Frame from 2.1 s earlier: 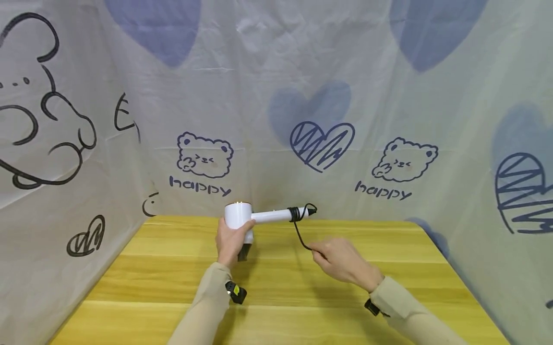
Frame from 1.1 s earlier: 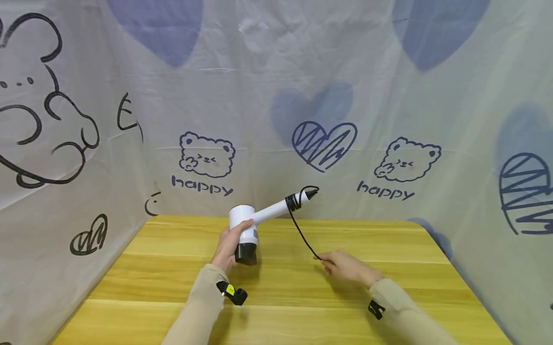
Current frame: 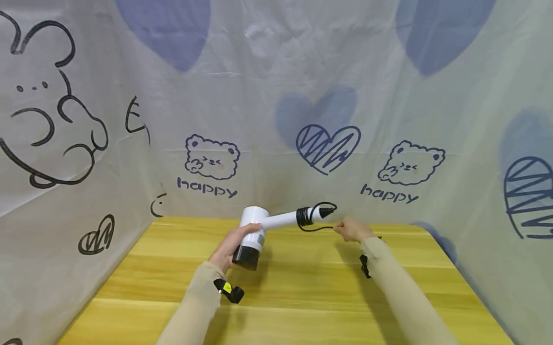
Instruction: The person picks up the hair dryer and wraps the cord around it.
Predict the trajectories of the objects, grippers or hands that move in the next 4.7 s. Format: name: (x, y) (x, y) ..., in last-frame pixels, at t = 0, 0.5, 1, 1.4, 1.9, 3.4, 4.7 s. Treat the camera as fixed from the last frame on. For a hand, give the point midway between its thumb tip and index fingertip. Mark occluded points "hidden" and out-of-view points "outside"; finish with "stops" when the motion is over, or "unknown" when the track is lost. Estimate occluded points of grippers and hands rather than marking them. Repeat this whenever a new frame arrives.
white hair dryer with black cord: (270, 222) (273, 232) (275, 241) (276, 241) (273, 234) (263, 218) (277, 233)
right hand: (333, 230) (334, 205) (328, 200) (323, 193) (319, 194) (310, 255) (328, 229)

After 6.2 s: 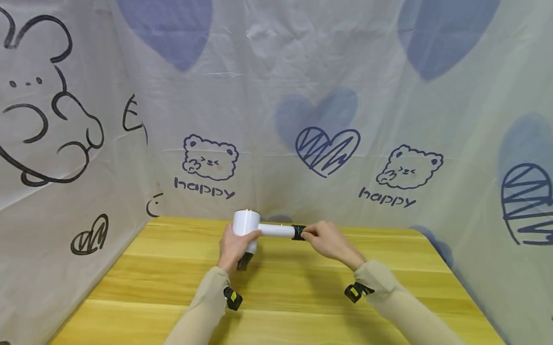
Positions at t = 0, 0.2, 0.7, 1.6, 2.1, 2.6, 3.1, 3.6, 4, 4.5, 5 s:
white hair dryer with black cord: (266, 230) (264, 228) (260, 225) (266, 227) (270, 226) (271, 228) (274, 232) (277, 240) (273, 250) (265, 253) hidden
left hand: (250, 226) (248, 225) (245, 223) (250, 224) (254, 224) (256, 225) (258, 226) (263, 231) (259, 240) (250, 242) unknown
right hand: (298, 233) (296, 237) (293, 249) (292, 249) (292, 238) (293, 232) (294, 235) (297, 245) (291, 257) (282, 263) unknown

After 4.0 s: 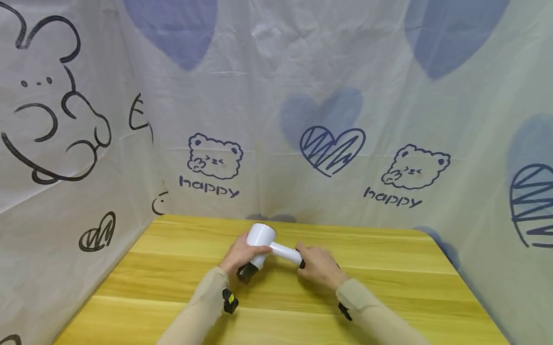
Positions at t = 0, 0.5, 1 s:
right hand: (295, 256) (286, 263) unknown

